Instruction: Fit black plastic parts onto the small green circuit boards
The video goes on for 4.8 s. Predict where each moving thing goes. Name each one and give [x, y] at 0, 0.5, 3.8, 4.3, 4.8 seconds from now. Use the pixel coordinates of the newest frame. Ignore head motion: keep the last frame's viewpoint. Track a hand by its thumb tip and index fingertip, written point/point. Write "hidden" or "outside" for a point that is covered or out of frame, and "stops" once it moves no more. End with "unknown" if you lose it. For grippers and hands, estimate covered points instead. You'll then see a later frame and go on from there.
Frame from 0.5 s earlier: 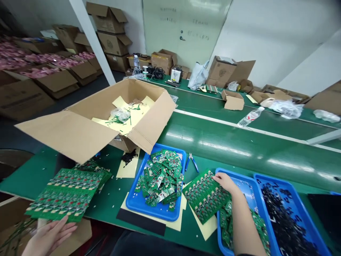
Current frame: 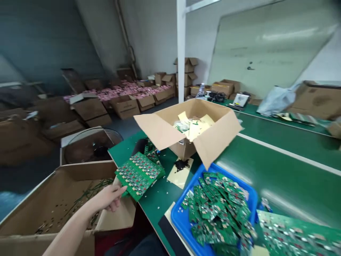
large green circuit board panel: [215, 236] [153, 197] [151, 159] stops
large green circuit board panel: [139, 174] [134, 169] hidden hidden hidden
left hand: [132, 188]/[119, 198] [117, 173]/[118, 172] unknown

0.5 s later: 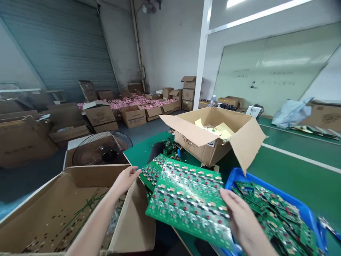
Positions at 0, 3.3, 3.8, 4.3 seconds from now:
large green circuit board panel: [189, 199] [173, 160] stops

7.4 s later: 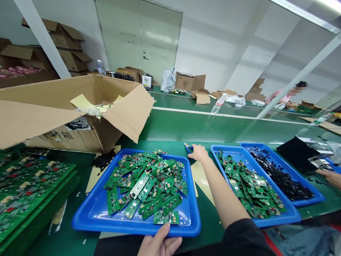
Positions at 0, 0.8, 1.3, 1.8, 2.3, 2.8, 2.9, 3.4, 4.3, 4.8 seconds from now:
blue-handled cutters: [188, 148] [198, 158] stops
small green circuit board: [159, 152] [156, 148] [157, 147] [172, 153] hidden hidden hidden hidden hidden hidden
thin black adhesive strip: hidden hidden hidden hidden [149, 248] [147, 246] [147, 247] [148, 246] [157, 229] [188, 231]
right hand: [190, 152]/[192, 148] [157, 145]/[157, 143] [158, 140]/[159, 139] [174, 151]/[173, 151] [121, 252]/[116, 254] [119, 252]/[114, 251] [119, 250]/[115, 250] [124, 248]/[119, 254] [171, 224]/[171, 226] unknown

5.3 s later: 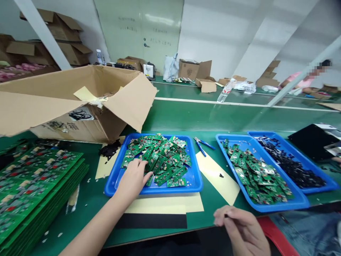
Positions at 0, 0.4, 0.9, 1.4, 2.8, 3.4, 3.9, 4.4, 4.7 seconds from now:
thin black adhesive strip: [226, 216] [199, 213] [195, 207] [182, 208] [173, 198] [171, 191] [187, 195] [159, 206] [158, 205]
small green circuit board: [147, 173] [147, 165] [157, 209] [164, 222] [158, 210] [163, 196] [158, 198] [153, 205] [153, 206]
left hand: [151, 171]/[149, 166] [146, 170]/[141, 168] [163, 195]/[164, 192] [165, 201]/[173, 190] [162, 199]/[162, 217] [160, 203]/[171, 194] [152, 202]/[166, 190] [144, 204]/[155, 201] [148, 204]/[154, 195]
right hand: [226, 221]/[224, 216] [202, 216]/[200, 203] [188, 208]/[183, 211] [173, 208]/[168, 213] [176, 198]/[168, 202] [178, 210]/[170, 189] unknown

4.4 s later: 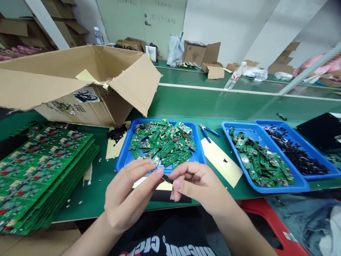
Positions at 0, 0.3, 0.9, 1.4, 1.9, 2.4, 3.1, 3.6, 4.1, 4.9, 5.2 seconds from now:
thin black adhesive strip: [168, 179] [167, 179] [172, 176] [173, 171] [175, 172] [180, 186] [179, 171] [184, 178] [189, 185] [167, 178] [170, 179]
small green circuit board: [163, 178] [163, 178] [163, 181] [160, 177] [162, 176] [160, 176] [163, 174] [163, 172] [169, 174] [157, 176] [156, 176]
left hand: [154, 178]/[166, 173] [158, 178]/[164, 169] [162, 182]/[167, 161] [160, 170]/[168, 162] [161, 170]/[170, 165] [159, 166]/[167, 162] [162, 171]/[170, 169] [163, 172]/[173, 170] [160, 178]/[172, 168] [150, 176]/[157, 178] [151, 182]/[160, 179]
right hand: [173, 185]/[169, 181] [170, 182]/[172, 183] [171, 175]/[166, 176] [172, 172]/[168, 173] [175, 171]/[170, 176] [169, 180]/[165, 184] [176, 170]/[172, 174] [178, 183]/[170, 166] [197, 166]/[187, 158] [172, 181]/[172, 184] [176, 185]/[176, 189]

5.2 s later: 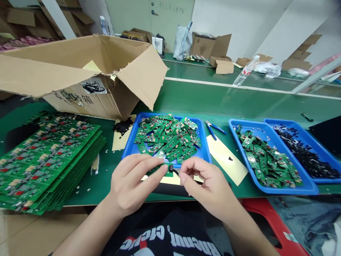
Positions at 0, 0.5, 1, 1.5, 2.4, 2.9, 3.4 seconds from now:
thin black adhesive strip: [176, 172] [176, 173] [194, 175] [163, 183] [182, 173] hidden hidden
small green circuit board: [163, 169] [161, 170] [168, 177] [158, 182] [163, 169] [171, 174] hidden
left hand: [157, 174]/[166, 171] [156, 172]/[164, 174] [163, 182]/[168, 185] [162, 188]/[161, 180] [162, 171]/[173, 156] [167, 168]/[172, 160] unknown
right hand: [181, 178]/[182, 183] [182, 178]/[182, 181] [177, 174]/[177, 178] [163, 186]/[168, 183] [174, 169]/[169, 176] [213, 138]/[210, 140] [226, 173]/[224, 170]

